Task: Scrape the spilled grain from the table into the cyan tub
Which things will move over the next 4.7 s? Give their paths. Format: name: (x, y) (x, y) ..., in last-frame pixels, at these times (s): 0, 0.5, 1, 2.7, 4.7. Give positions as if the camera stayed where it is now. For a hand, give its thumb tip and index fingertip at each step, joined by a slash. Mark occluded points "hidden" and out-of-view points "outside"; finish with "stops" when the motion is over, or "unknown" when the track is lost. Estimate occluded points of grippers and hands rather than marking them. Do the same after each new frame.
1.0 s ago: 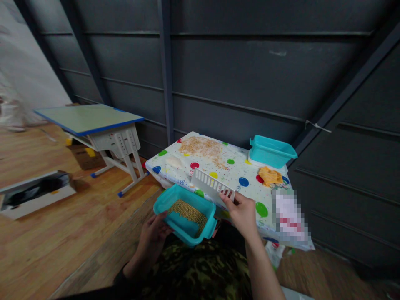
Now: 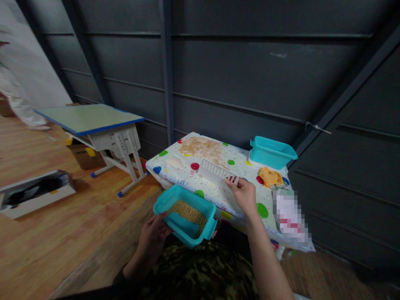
white slotted plastic scraper: (217, 175) (211, 190) (242, 169) (233, 176) (220, 197)
right hand: (227, 179)/(227, 186) (221, 196)/(220, 201) (250, 175)/(248, 181) (239, 180)/(241, 192) (229, 203)/(228, 210)

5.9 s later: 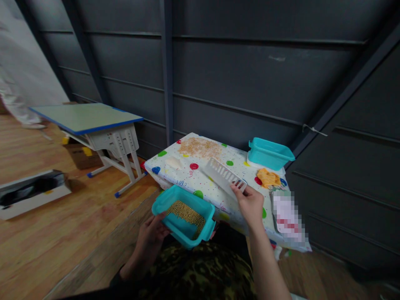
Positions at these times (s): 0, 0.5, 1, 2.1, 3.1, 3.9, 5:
white slotted plastic scraper: (224, 178) (228, 173) (225, 173) (229, 173) (227, 169) (219, 169) (215, 177)
right hand: (232, 184)/(231, 191) (234, 176)/(234, 184) (233, 177)/(233, 185) (237, 178)/(237, 189) (232, 173)/(232, 180) (227, 174)/(227, 181) (224, 183)/(222, 186)

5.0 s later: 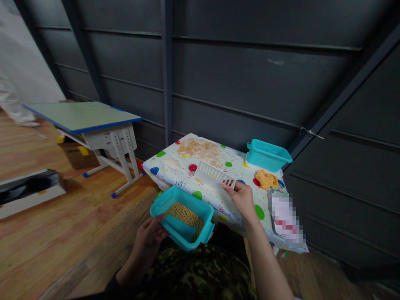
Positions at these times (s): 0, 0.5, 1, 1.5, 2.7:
white slotted plastic scraper: (214, 178) (214, 187) (219, 194) (217, 198) (211, 182)
right hand: (223, 184)/(221, 187) (224, 192)/(223, 199) (227, 201)/(227, 211) (226, 204)/(225, 209) (219, 189)/(220, 199)

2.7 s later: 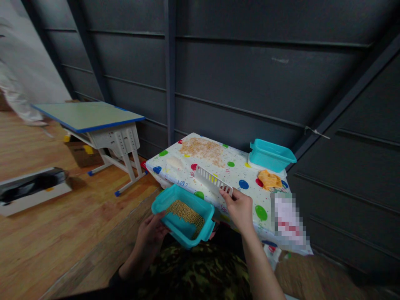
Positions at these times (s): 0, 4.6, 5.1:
white slotted plastic scraper: (213, 182) (215, 167) (214, 167)
right hand: (222, 189)/(222, 199) (222, 170)/(222, 170) (222, 170)/(222, 170)

